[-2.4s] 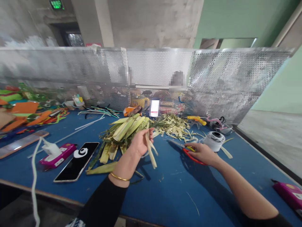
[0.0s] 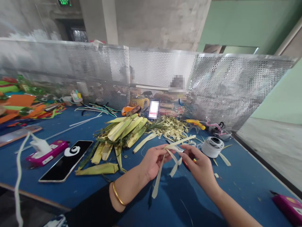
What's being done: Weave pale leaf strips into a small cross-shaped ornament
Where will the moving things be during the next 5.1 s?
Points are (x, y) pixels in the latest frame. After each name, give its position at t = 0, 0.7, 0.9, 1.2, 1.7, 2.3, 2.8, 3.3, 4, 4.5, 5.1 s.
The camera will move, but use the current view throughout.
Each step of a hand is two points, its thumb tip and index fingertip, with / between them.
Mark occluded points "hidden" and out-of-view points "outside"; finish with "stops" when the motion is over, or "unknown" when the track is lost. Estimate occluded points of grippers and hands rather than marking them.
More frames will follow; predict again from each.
pale leaf strips: (169, 151) (174, 164) (169, 159) (167, 158) (165, 153) (166, 158) (173, 156) (166, 157) (174, 164) (162, 153) (170, 156)
left hand: (170, 152)/(172, 146) (183, 164)/(182, 169) (172, 152)/(174, 156) (172, 151)/(171, 157) (167, 146)/(169, 149) (171, 151)/(173, 152) (171, 149)/(173, 153) (170, 148)/(172, 152) (180, 164)/(181, 171) (164, 146)/(170, 147) (168, 148)/(175, 154)
right hand: (180, 151)/(180, 149) (178, 151)/(175, 152) (175, 157)/(173, 158) (178, 156)/(175, 156) (175, 158)/(177, 169) (169, 170)/(162, 170) (178, 153)/(176, 158) (172, 176)/(161, 175) (178, 162)/(182, 168) (170, 170)/(168, 171) (182, 155)/(181, 158)

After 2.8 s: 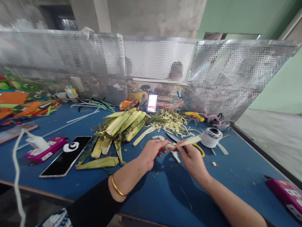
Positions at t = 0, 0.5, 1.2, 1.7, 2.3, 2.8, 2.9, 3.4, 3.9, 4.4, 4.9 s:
pale leaf strips: (172, 148) (165, 149) (173, 155) (161, 145) (169, 148) (168, 147) (168, 147) (169, 147) (169, 146) (169, 149) (163, 141)
left hand: (170, 141)/(172, 144) (169, 140)/(171, 143) (179, 155)/(179, 162) (163, 138)/(169, 140) (167, 140)/(174, 146) (167, 140)/(174, 145) (167, 139)/(174, 145) (166, 140)/(174, 144) (169, 139)/(173, 143) (169, 142)/(176, 146) (161, 135)/(166, 136)
right hand: (176, 144)/(175, 149) (171, 166)/(160, 166) (177, 153)/(181, 158) (169, 161)/(167, 162) (181, 147)/(179, 149) (177, 146)/(178, 150) (177, 147)/(178, 152) (177, 145)/(178, 151) (177, 144)/(178, 151) (171, 148)/(175, 155) (177, 145)/(176, 135)

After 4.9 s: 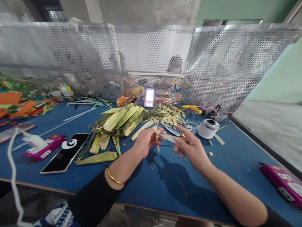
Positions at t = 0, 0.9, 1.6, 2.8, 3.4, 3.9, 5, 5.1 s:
pale leaf strips: (159, 134) (163, 139) (168, 144) (170, 145) (171, 148) (173, 154) (182, 161) (181, 158)
left hand: (158, 128)/(163, 130) (163, 134)/(168, 137) (170, 143)/(173, 149) (168, 139)/(174, 149) (171, 141)/(175, 151) (176, 138)/(179, 159) (191, 172)/(191, 178) (189, 167)/(189, 174)
right hand: (173, 137)/(173, 128) (172, 143)/(169, 135) (185, 133)/(184, 136) (176, 146)/(181, 153) (173, 145)/(177, 148) (172, 147)/(172, 148) (179, 131)/(181, 136) (183, 128)/(184, 133)

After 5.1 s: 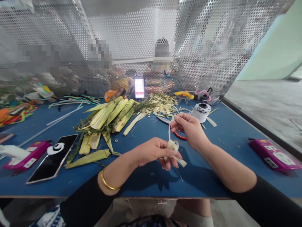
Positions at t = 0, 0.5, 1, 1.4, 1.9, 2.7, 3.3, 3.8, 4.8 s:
pale leaf strips: (173, 146) (169, 144) (160, 135) (154, 127) (155, 128) (156, 131) (163, 138) (167, 142) (169, 150)
left hand: (181, 155)/(181, 161) (179, 147)/(177, 157) (168, 133)/(167, 143) (161, 128)/(163, 124) (161, 127)/(163, 125) (158, 127)/(161, 125) (167, 130)/(170, 139) (172, 142)/(174, 150) (175, 150)/(182, 162)
right hand: (173, 116)/(175, 121) (168, 119)/(171, 123) (166, 125)/(169, 131) (163, 130)/(163, 134) (164, 137)/(167, 143) (165, 132)/(170, 139) (163, 127)/(165, 132) (166, 124)/(167, 121) (159, 128)/(165, 134)

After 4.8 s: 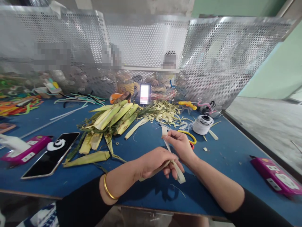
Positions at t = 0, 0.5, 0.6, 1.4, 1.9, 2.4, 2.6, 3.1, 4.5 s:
pale leaf strips: (171, 159) (163, 146) (163, 146) (159, 135) (159, 136) (159, 137) (159, 137) (156, 139) (169, 154)
left hand: (176, 159)/(183, 173) (166, 139)/(171, 148) (167, 141)/(171, 148) (166, 135)/(169, 134) (168, 135)/(170, 134) (169, 135)/(169, 135) (169, 135)/(167, 136) (166, 136)/(163, 140) (177, 152)/(176, 160)
right hand: (162, 135)/(167, 142) (167, 140)/(169, 145) (167, 138)/(168, 144) (159, 143)/(166, 152) (160, 143)/(168, 151) (166, 139)/(169, 146) (169, 133)/(166, 133) (166, 140)/(169, 145) (164, 136)/(165, 141)

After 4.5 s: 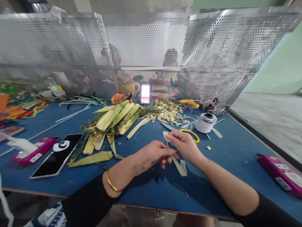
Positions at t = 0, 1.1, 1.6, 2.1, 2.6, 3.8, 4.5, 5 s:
pale leaf strips: (172, 153) (162, 139) (163, 139) (163, 137) (160, 136) (162, 139) (168, 147) (155, 137)
left hand: (179, 151)/(178, 159) (169, 135)/(170, 137) (170, 137)/(169, 136) (166, 132)/(168, 133) (162, 128)/(165, 131) (167, 134)/(165, 137) (172, 143)/(173, 153) (157, 126)/(161, 131)
right hand: (166, 136)/(167, 140) (161, 145)/(165, 155) (164, 146)/(170, 153) (170, 135)/(171, 140) (172, 133)/(170, 130) (165, 141)/(169, 148) (168, 138)/(171, 142) (162, 149)/(161, 152)

